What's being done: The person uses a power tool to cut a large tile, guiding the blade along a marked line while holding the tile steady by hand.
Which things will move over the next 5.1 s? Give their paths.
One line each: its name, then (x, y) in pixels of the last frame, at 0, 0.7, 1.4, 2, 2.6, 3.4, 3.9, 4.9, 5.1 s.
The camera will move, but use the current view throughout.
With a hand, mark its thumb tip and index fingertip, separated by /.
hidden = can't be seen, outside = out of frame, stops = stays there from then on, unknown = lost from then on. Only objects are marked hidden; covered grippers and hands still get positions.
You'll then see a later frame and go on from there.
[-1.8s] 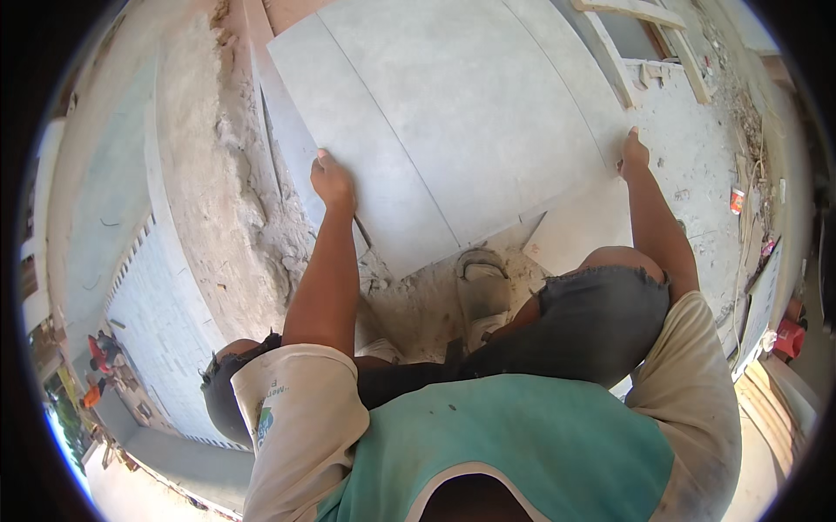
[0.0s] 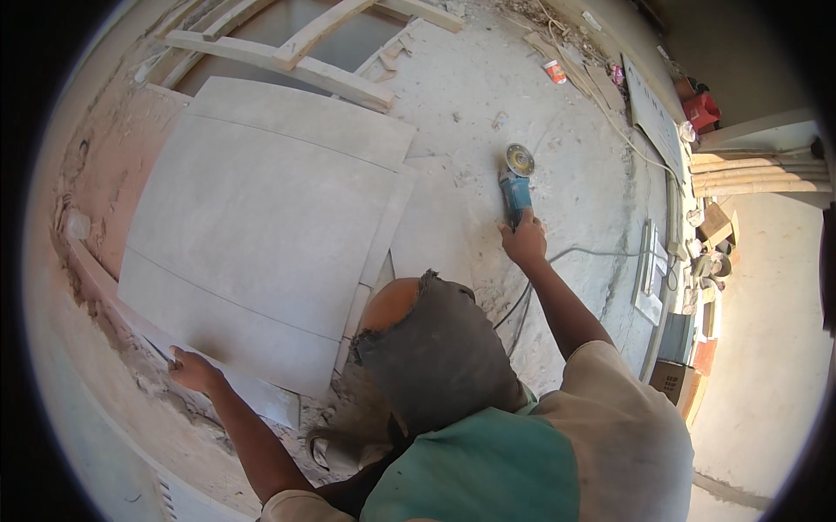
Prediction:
teal angle grinder: (517, 196) (481, 170) (295, 225) (161, 241) (179, 269) (191, 198) (185, 212) (132, 274) (131, 272)
large grey marked tile: (261, 222) (261, 222) (261, 222) (261, 222) (261, 222) (261, 222) (261, 222) (250, 199) (248, 205)
thin dark marking pen: (161, 354) (300, 192) hidden hidden hidden hidden hidden hidden hidden
left hand: (169, 348)/(173, 360) (312, 187)/(306, 195) (290, 216)/(292, 215) (124, 232)/(144, 218) (158, 252)/(175, 241) (236, 261)/(249, 261) (233, 265)/(245, 270) (219, 311)/(214, 328) (220, 315)/(216, 330)
right hand: (497, 223)/(524, 203) (480, 193)/(487, 195) (315, 257)/(327, 237) (189, 308)/(205, 236) (193, 325)/(202, 280) (186, 239)/(205, 224) (184, 251)/(201, 235) (141, 306)/(154, 282) (142, 305)/(152, 283)

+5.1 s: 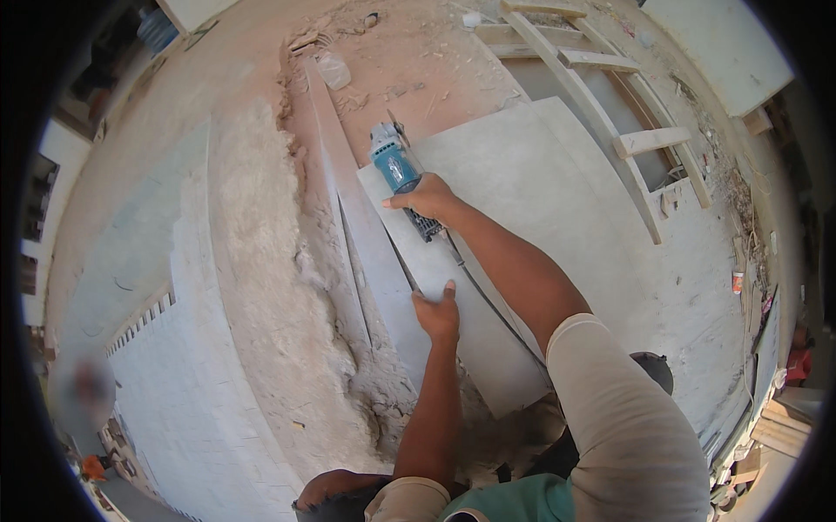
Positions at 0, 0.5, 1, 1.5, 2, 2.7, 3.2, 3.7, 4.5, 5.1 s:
teal angle grinder: (400, 171) (394, 168) (393, 168) (396, 166) (400, 169) (400, 169) (400, 174) (402, 178) (403, 184) (408, 186)
right hand: (388, 208)/(407, 199) (386, 201)/(408, 193) (383, 198)/(409, 192) (385, 197)/(409, 190) (387, 200)/(411, 192) (388, 201)/(412, 195) (391, 208)/(415, 202) (391, 211)/(416, 204) (394, 218)/(418, 209) (398, 222)/(419, 214)

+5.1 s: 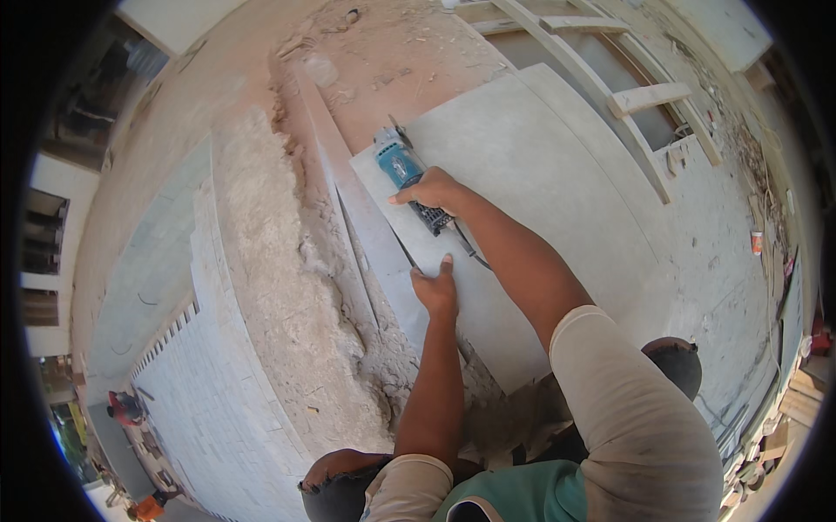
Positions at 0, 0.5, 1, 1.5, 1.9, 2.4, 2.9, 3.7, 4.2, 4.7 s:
teal angle grinder: (402, 168) (406, 173) (407, 175) (407, 176) (410, 181) (413, 183) (417, 189) (419, 194) (422, 198) (425, 202)
left hand: (446, 257)/(422, 264) (449, 256)/(420, 264) (444, 257)/(421, 263) (453, 269)/(430, 273) (455, 274)/(433, 274) (455, 273)/(429, 277) (454, 272)/(429, 278) (455, 274)/(436, 276) stops
right hand: (395, 203)/(418, 194) (399, 209)/(422, 198) (401, 212)/(424, 202) (400, 212)/(425, 202) (403, 216)/(428, 206) (405, 220)/(430, 210) (410, 227)/(435, 216) (413, 232)/(436, 222) (416, 237)/(439, 225) (419, 239)/(443, 228)

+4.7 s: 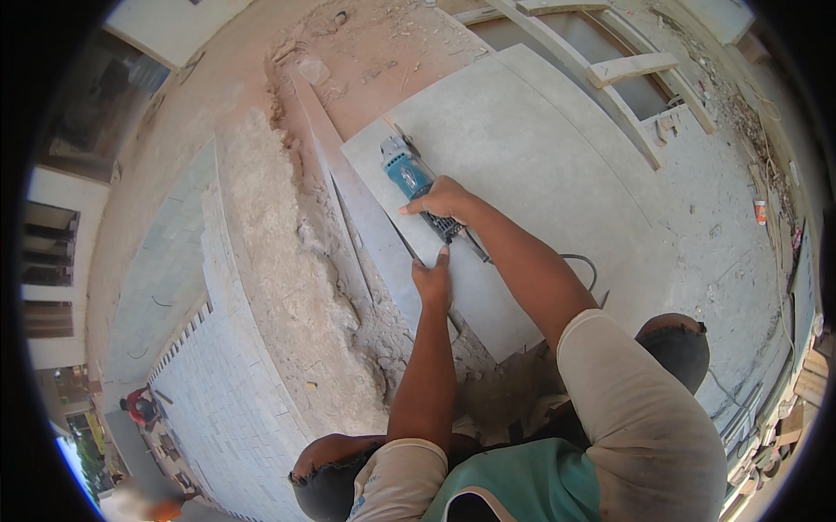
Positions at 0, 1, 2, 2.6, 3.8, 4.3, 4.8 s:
teal angle grinder: (410, 179) (416, 185) (420, 190) (425, 196) (430, 202) (433, 204) (438, 210)
left hand: (445, 248)/(431, 252) (446, 249)/(432, 251) (445, 249)/(435, 249) (444, 250)/(433, 250) (428, 208)/(434, 211) (431, 210)/(436, 215) (436, 214)/(441, 221)
right hand: (405, 214)/(431, 204) (412, 222)/(435, 212) (416, 229)/(439, 220) (422, 234)/(444, 226) (432, 244)/(452, 232) (435, 247)/(455, 235) (442, 251)/(458, 238)

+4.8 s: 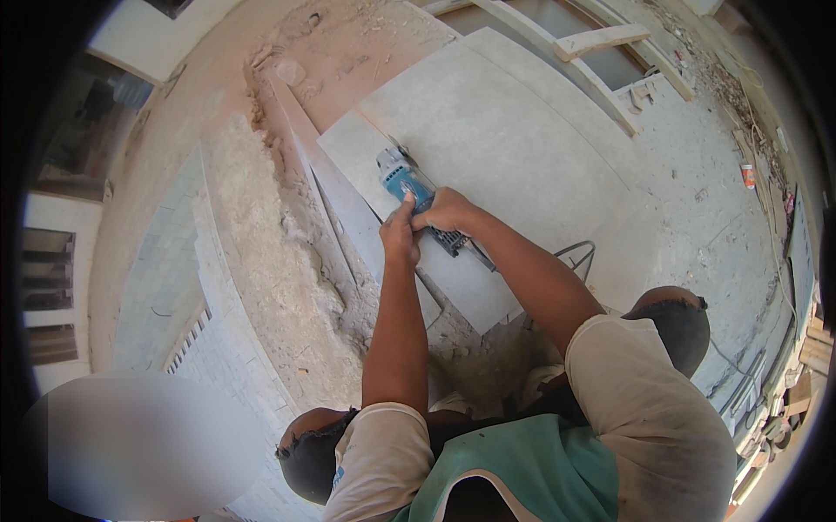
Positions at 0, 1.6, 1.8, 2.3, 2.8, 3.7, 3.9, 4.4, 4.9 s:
teal angle grinder: (410, 191) (503, 167) (474, 185) (443, 189) (411, 198) stops
left hand: (408, 194)/(415, 202) (497, 155)/(500, 162) (472, 173)/(475, 184) (440, 181)/(444, 185) (407, 188)/(414, 191) stops
right hand: (416, 229)/(433, 217) (499, 207)/(505, 199) (481, 234)/(487, 224) (447, 237)/(456, 224) (416, 238)/(431, 220) stops

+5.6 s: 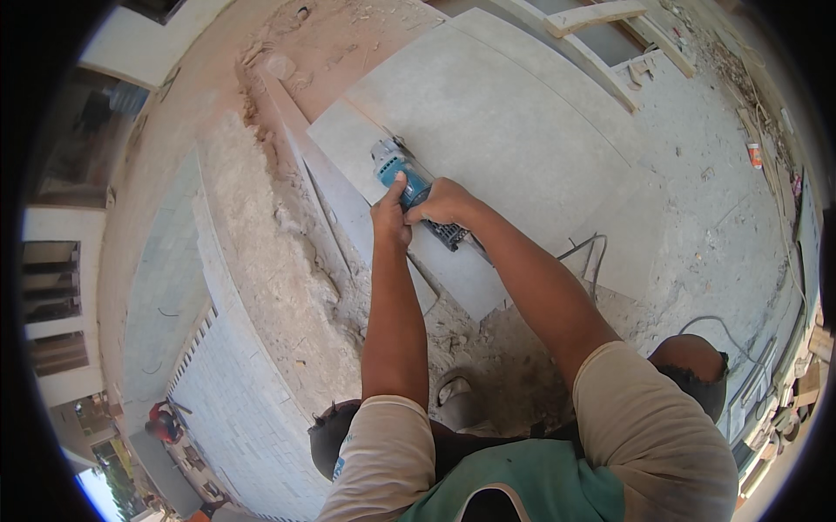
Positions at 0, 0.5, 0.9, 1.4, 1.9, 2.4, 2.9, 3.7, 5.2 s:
teal angle grinder: (406, 184) (411, 188) (413, 189) (415, 191) (417, 193) (420, 197) (424, 199) (429, 203) (435, 210)
right hand: (410, 224)/(431, 211) (414, 227)/(435, 214) (416, 230)/(437, 217) (422, 232)/(440, 222) (426, 235)/(442, 224) (427, 237)/(446, 226) (428, 242)/(449, 228) (432, 246)/(454, 232) unknown

